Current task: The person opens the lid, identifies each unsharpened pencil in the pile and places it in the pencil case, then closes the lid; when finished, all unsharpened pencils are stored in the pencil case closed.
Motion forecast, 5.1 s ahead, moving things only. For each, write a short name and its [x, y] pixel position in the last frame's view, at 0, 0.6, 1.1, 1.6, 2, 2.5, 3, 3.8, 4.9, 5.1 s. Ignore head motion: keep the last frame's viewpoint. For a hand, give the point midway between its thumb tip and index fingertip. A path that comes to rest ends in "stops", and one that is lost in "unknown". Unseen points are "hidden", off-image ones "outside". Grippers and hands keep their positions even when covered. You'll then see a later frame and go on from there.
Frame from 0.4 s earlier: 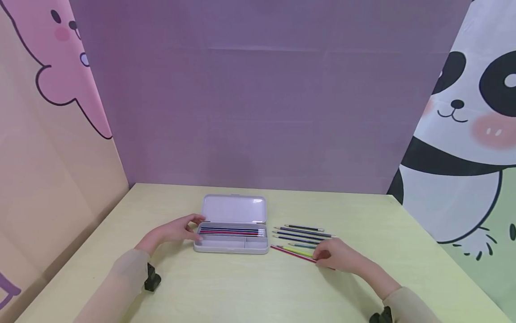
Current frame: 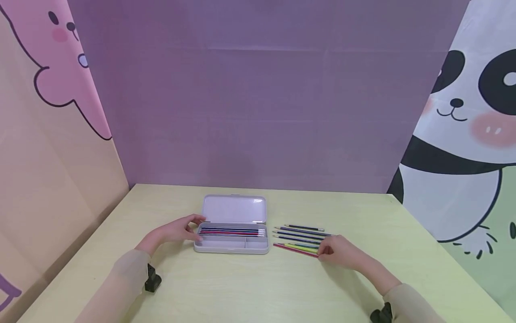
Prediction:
red unsharpened pencil: [302, 252] [302, 248] [295, 233] [278, 223] [263, 219] [244, 219] [233, 225] [229, 229] hidden hidden
right hand: [326, 254] [326, 251] [320, 237] [303, 225] [288, 220] [269, 219] [259, 222] [252, 224] [262, 202] [266, 199]

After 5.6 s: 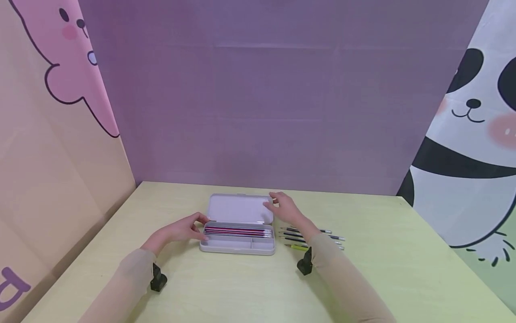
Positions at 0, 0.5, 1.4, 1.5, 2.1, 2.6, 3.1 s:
left hand: [221, 227] [221, 228] [221, 227] [220, 227] [222, 217] [225, 222] [228, 220]
right hand: [276, 197] [278, 200] [280, 210] [278, 213] [275, 229] [278, 226] [280, 223]

